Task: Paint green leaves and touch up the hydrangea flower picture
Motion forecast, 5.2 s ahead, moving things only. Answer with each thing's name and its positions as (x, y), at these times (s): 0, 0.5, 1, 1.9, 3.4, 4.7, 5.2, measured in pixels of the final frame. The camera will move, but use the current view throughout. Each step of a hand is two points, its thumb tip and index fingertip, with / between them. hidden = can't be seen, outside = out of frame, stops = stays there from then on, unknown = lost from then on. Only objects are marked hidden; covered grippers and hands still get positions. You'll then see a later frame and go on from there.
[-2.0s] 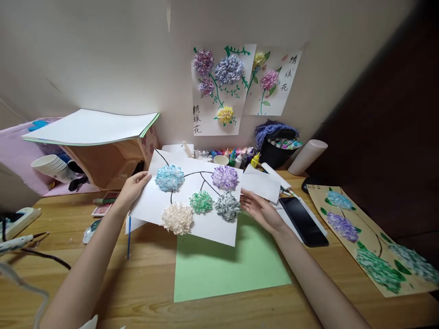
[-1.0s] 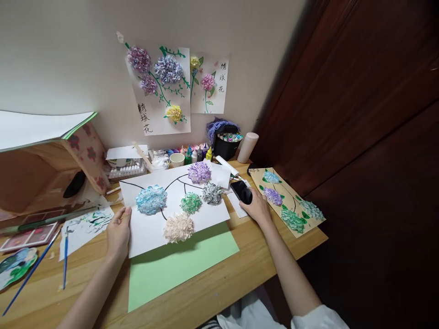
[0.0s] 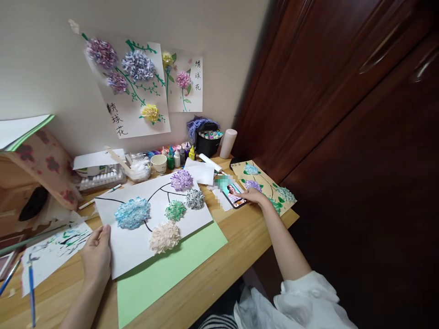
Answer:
white paper hydrangea picture: (158, 219) (159, 219) (162, 217) (163, 218) hidden (161, 213) (159, 203)
left hand: (112, 226)/(110, 225) (112, 226)/(110, 225) (115, 225)/(113, 224) (121, 224)/(118, 223) unknown
right hand: (234, 196)/(245, 197) (231, 195)/(243, 197) (246, 188)/(241, 191) (236, 184)/(231, 179) (246, 187)/(240, 186) (200, 209)/(200, 210) (198, 201)/(199, 200)

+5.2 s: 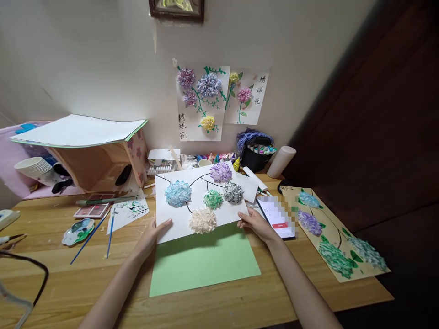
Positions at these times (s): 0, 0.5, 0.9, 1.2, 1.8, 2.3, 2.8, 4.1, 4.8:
white paper hydrangea picture: (200, 201) (198, 201) (200, 199) (199, 200) (202, 205) (199, 211) (198, 208) (187, 216) (187, 216)
left hand: (172, 219)/(171, 217) (171, 218)/(170, 217) (173, 219)/(169, 218) (173, 219)/(171, 217) (172, 219)/(172, 216) (170, 223)/(169, 220) (168, 216)/(164, 213) (43, 236)/(48, 231) (68, 242)/(72, 244)
right hand: (236, 213)/(236, 212) (233, 214)/(233, 215) (235, 212)/(235, 214) (235, 215)/(234, 216) (236, 222)/(238, 221) (233, 226)/(234, 226) (230, 221)/(233, 222) (222, 224)/(225, 232) (188, 247)/(195, 261)

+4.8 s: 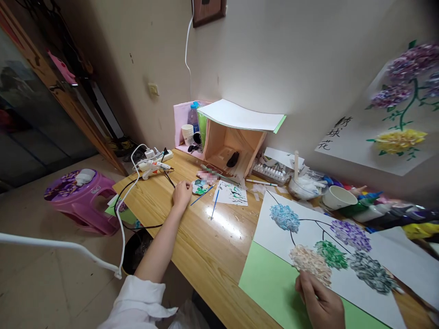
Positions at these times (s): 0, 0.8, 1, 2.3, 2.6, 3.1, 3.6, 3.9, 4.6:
blue paintbrush: (215, 202) (215, 202) (219, 199) (244, 191) (245, 190) (277, 213) (250, 196) (273, 210) (272, 215)
paint-stained white tissue: (283, 158) (283, 158) (283, 158) (280, 152) (293, 145) (314, 183) (318, 227) (314, 205) (283, 203)
left hand: (191, 185)/(191, 187) (189, 179)/(192, 180) (189, 179)/(192, 179) (253, 194)/(252, 202) (253, 194)/(253, 202) (276, 224)/(278, 234) (256, 202)/(255, 215) (270, 220)/(266, 234) (271, 222)/(268, 233)
right hand: (299, 275)/(301, 297) (215, 217)/(218, 219) (214, 217)/(218, 219) (274, 158)/(274, 153) (315, 134)/(304, 130) (362, 186)/(357, 179) (366, 216)/(365, 228) (355, 216)/(362, 224) (312, 203)/(303, 191)

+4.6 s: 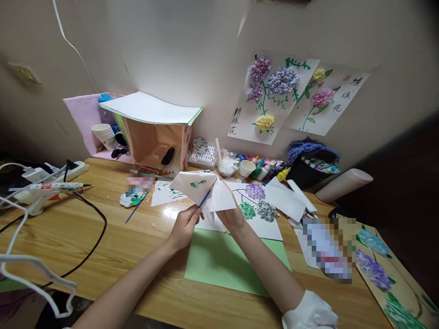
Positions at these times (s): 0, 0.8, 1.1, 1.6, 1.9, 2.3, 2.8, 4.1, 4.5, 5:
blue paintbrush: (202, 203) (199, 206) (204, 207) (207, 203) (202, 206) (205, 206) (195, 197) (198, 198) (219, 194) (236, 209)
paint-stained white tissue: (204, 190) (205, 189) (209, 187) (232, 172) (211, 183) (214, 185) (219, 154) (197, 143) stops
left hand: (200, 210)/(201, 220) (201, 209)/(201, 223) (203, 212)/(203, 224) (204, 212)/(204, 225) (202, 210)/(202, 223) (205, 211)/(202, 225) (196, 204)/(197, 216) (198, 207)/(199, 221) (178, 202)/(183, 203) (123, 197)/(118, 195)
right hand: (217, 185)/(213, 176) (212, 187)/(211, 189) (217, 185)/(219, 185) (240, 171)/(240, 167) (218, 187)/(215, 183) (216, 188)/(216, 181) (223, 148)/(226, 148) (200, 212)/(200, 214) (220, 200)/(214, 198) (235, 214)/(228, 210)

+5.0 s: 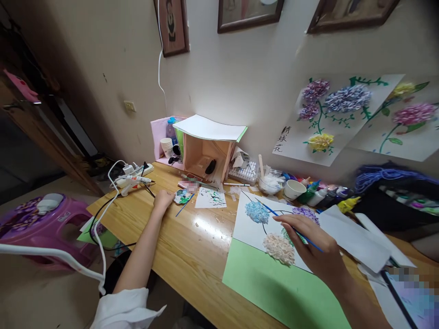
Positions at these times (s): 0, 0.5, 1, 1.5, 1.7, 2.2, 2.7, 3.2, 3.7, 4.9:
blue paintbrush: (285, 222) (353, 230) outside outside outside (323, 228) (306, 235) (330, 222) (210, 203) (213, 217)
small paint palette: (182, 196) (188, 193) (267, 215) (271, 229) (267, 227) (266, 229) (265, 229) (243, 213) (191, 209) (225, 197)
green paint bottle: (308, 194) (308, 194) (308, 194) (308, 194) (308, 194) (308, 194) (308, 194) (308, 194) (308, 194) (317, 186)
left hand: (176, 194)/(172, 191) (186, 192)/(183, 195) (264, 215)/(255, 216) (267, 225)/(257, 226) (263, 222)/(254, 224) (259, 222)/(253, 225) (258, 220)/(252, 224) (237, 211)/(230, 214) (185, 209)/(182, 210) (217, 197)/(214, 197)
right hand: (284, 227)/(276, 220) (343, 228)/(333, 220) outside outside/(438, 248) (423, 229)/(406, 233) (323, 230)/(315, 230) (305, 235)/(296, 234) (328, 228)/(315, 221) (213, 217)/(209, 215) (321, 183)/(324, 182)

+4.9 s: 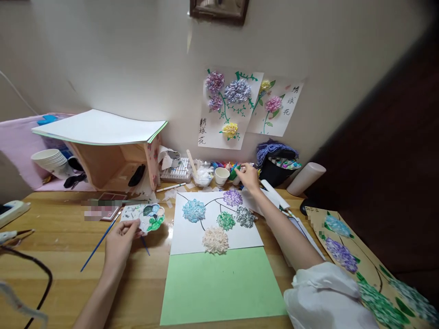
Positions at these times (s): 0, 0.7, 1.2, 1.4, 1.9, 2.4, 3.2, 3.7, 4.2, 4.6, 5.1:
small paint palette: (150, 218) (121, 241) (122, 253) (127, 257) stops
green paint bottle: (235, 172) (171, 237) (159, 238) (152, 242) (129, 231) (124, 233) (126, 237) (126, 238) (126, 237) (130, 229) (151, 207)
left hand: (141, 221)/(139, 222) (112, 241)/(110, 245) (108, 254)/(111, 256) (97, 258)/(109, 254) (126, 248)/(135, 227) (124, 242)/(132, 228) (132, 247)/(132, 240) (131, 248)/(131, 242) (132, 247)/(133, 238) (107, 236)/(126, 223) (144, 229)/(140, 212)
right hand: (237, 168)/(239, 167) (168, 235)/(172, 228) (155, 252)/(156, 239) (146, 254)/(149, 242) (125, 243)/(127, 237) (117, 250)/(122, 242) (125, 249)/(129, 248) (124, 249)/(129, 248) (123, 250)/(129, 247) (117, 247)/(127, 230) (149, 201)/(150, 205)

